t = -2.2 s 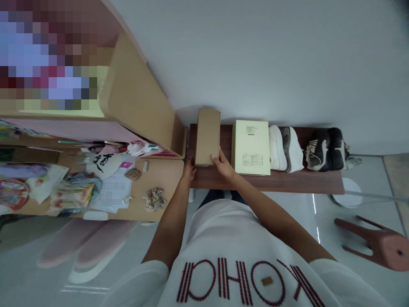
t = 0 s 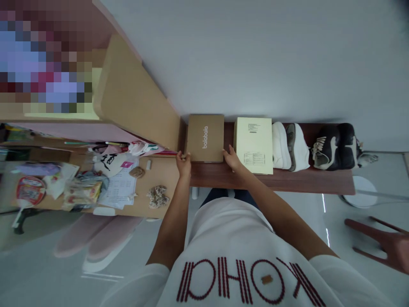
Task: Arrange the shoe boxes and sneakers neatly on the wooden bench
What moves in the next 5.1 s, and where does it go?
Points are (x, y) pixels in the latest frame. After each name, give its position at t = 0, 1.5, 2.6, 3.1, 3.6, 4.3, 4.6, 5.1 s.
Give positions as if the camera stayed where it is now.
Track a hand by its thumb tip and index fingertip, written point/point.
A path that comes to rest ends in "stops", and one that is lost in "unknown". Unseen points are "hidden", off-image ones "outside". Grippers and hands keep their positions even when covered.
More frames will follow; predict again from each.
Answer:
pale yellow shoe box: (254, 146) (251, 144) (245, 137) (247, 140) (253, 140) (250, 143) (250, 143) (245, 143)
left hand: (190, 152)/(183, 151) (234, 155)/(237, 158) (244, 155)/(238, 153) (244, 156)/(237, 152) (235, 155)/(237, 159) (238, 163)/(232, 162) (237, 161)/(229, 159) (233, 161)/(226, 157)
right hand: (220, 149)/(227, 144) (263, 156)/(265, 152) unknown

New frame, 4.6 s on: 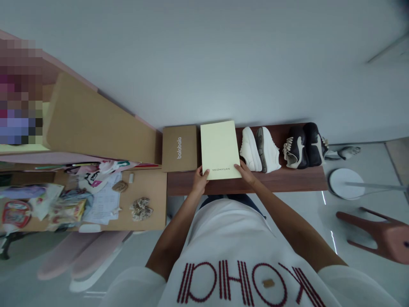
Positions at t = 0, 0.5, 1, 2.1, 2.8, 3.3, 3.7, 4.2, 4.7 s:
white sneaker: (268, 150) (268, 150) (268, 150) (268, 148) (269, 145) (265, 144) stops
left hand: (210, 169)/(205, 166) (208, 169)/(203, 165) (205, 168)/(203, 167) (255, 167)/(248, 162) (260, 164)/(257, 159) (255, 159)/(256, 158) (254, 155)/(254, 157) (269, 158)/(268, 153) (298, 168)/(293, 164)
right hand: (234, 164)/(232, 158) (232, 164)/(231, 160) (231, 160)/(233, 156) (269, 164)/(269, 163) (266, 164)/(268, 162) unknown

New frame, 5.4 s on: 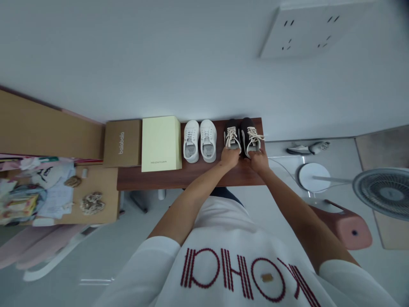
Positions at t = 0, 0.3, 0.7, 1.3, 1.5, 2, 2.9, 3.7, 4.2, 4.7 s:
white sneaker: (208, 141) (208, 141) (208, 141) (208, 141) (208, 141) (208, 141) (208, 141) (214, 146) stops
left hand: (238, 157)/(237, 154) (235, 154)/(235, 153) (235, 153)/(236, 153) (234, 152)/(234, 149) (224, 151)/(225, 145) (144, 175)/(148, 172) (164, 176)/(161, 162) (192, 163)/(191, 157) (237, 151)/(239, 151) (229, 167)/(231, 160)
right hand: (247, 159)/(249, 158) (245, 156)/(246, 156) (247, 154)/(245, 155) (241, 150)/(242, 146) (234, 146)/(235, 142) (184, 171)/(186, 170) (173, 158)/(174, 156) (229, 163)/(229, 161) unknown

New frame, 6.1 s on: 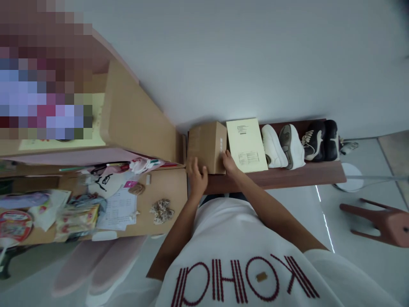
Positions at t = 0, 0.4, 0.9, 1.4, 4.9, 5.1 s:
pale yellow shoe box: (246, 145) (246, 144) (254, 146) stops
left hand: (203, 168)/(194, 159) (197, 163)/(192, 158) (200, 162)/(194, 157) (202, 161)/(195, 153) (197, 161)/(199, 162) (198, 162)/(198, 163)
right hand: (223, 150)/(222, 149) (232, 162)/(237, 151) (240, 158)/(250, 149) (239, 159)/(248, 148) (220, 157)/(225, 145) (227, 157)/(225, 147)

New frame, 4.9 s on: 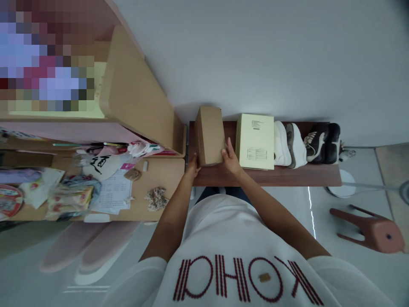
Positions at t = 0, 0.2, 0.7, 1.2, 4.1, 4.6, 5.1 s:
left hand: (197, 152)/(198, 154) (197, 153)/(198, 154) (194, 154)/(189, 151) (195, 153)/(189, 149) (250, 153)/(240, 144) (238, 147)/(240, 147) unknown
right hand: (222, 148)/(227, 138) (228, 150)/(227, 140) (216, 152)/(224, 144) (218, 152)/(220, 146) unknown

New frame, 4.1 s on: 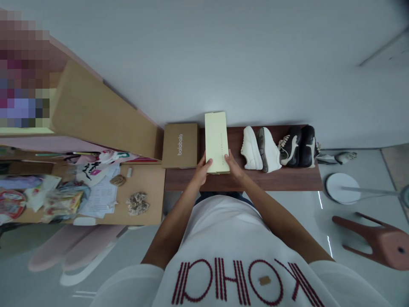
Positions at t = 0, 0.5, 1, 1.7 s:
pale yellow shoe box: (217, 142) (223, 144) (229, 142) (220, 145)
left hand: (213, 159)/(208, 151) (207, 153)/(214, 153) unknown

